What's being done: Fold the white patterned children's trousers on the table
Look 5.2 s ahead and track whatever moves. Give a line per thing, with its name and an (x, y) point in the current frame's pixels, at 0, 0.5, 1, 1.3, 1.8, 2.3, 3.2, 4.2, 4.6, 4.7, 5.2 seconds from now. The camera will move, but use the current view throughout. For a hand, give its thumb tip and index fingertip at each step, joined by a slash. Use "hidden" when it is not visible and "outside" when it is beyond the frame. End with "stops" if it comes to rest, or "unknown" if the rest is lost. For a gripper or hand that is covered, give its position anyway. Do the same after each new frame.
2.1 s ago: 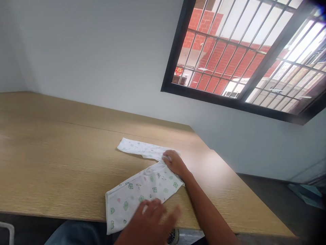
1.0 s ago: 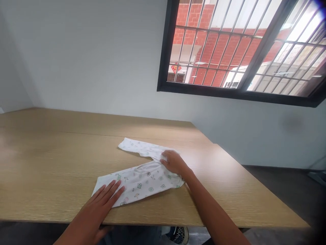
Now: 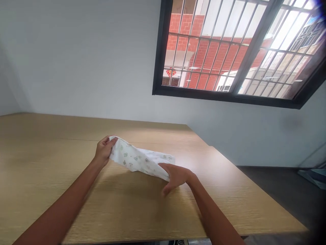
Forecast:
white patterned children's trousers: (142, 161) (143, 161) (142, 164) (142, 166) (141, 159) (141, 162) (142, 162) (142, 165) (141, 167) (141, 169) (142, 163)
left hand: (119, 138)/(116, 138) (119, 145)/(116, 149) (116, 154)/(110, 155) (114, 159)/(110, 158) (112, 155)/(110, 156) (109, 158)/(107, 156) (115, 150)/(117, 147) (144, 173)/(147, 161) (147, 179)/(147, 163) (148, 170)/(149, 162) (149, 173)/(153, 163)
right hand: (162, 189)/(155, 174) (171, 159)/(174, 164) (172, 155)/(172, 157) (170, 159)/(169, 157) (169, 157)/(167, 158) (171, 157)/(172, 153) (170, 158)/(173, 156) (144, 176)/(145, 161) (144, 176)/(144, 164) (144, 162)/(144, 159) (132, 162)/(132, 158)

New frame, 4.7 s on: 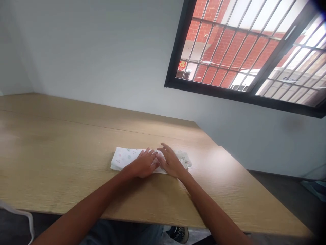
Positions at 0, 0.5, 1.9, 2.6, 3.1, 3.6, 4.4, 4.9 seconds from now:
left hand: (159, 162)/(159, 154) (159, 164)/(162, 155) (135, 147)/(128, 138) (154, 160)/(157, 149) (143, 153)/(138, 143) (140, 152)/(135, 143) (144, 156)/(147, 153) (149, 156)/(153, 154)
right hand: (157, 154)/(155, 150) (144, 152)/(142, 148) (167, 148)/(170, 146) (146, 148)/(144, 148) (158, 150)/(161, 146) (173, 148)/(174, 145) (175, 146)/(178, 145) unknown

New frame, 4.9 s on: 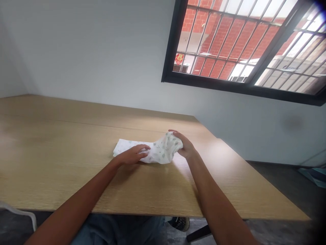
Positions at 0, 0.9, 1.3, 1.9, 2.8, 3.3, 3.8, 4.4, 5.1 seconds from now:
white patterned children's trousers: (153, 152) (140, 144) (135, 147) (139, 152) (149, 158) (154, 158) (152, 158) (151, 155) (149, 152)
left hand: (148, 152)/(152, 150) (140, 136)/(142, 135) unknown

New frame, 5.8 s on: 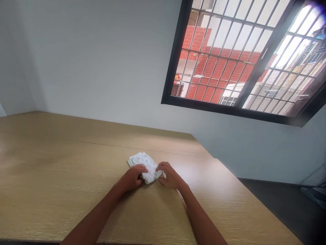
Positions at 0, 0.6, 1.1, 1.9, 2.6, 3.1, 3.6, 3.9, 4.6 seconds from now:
white patterned children's trousers: (146, 167) (148, 166) (148, 169) (149, 177) (146, 182) (147, 182) (150, 185) (150, 183) (149, 183)
left hand: (141, 179)/(149, 173) (146, 175)/(147, 173) (143, 165)/(142, 161) (145, 172)/(145, 170) (146, 173)/(147, 173) (147, 174)/(147, 174) (147, 173)/(145, 175) (147, 173)/(143, 176) (147, 172)/(142, 175)
right hand: (163, 179)/(156, 173) (158, 168)/(157, 170) (156, 168)/(154, 170) (159, 170)/(157, 166) (147, 177)/(143, 170) (148, 176)/(148, 173) (149, 175)/(152, 176) (152, 170)/(150, 170) (152, 172)/(150, 167)

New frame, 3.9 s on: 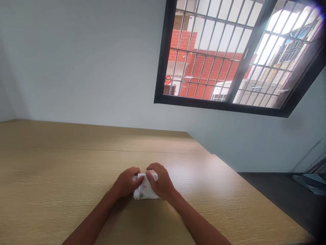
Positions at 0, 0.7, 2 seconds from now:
left hand: (143, 176)/(139, 179) (142, 174)/(137, 178) (145, 178)/(140, 165)

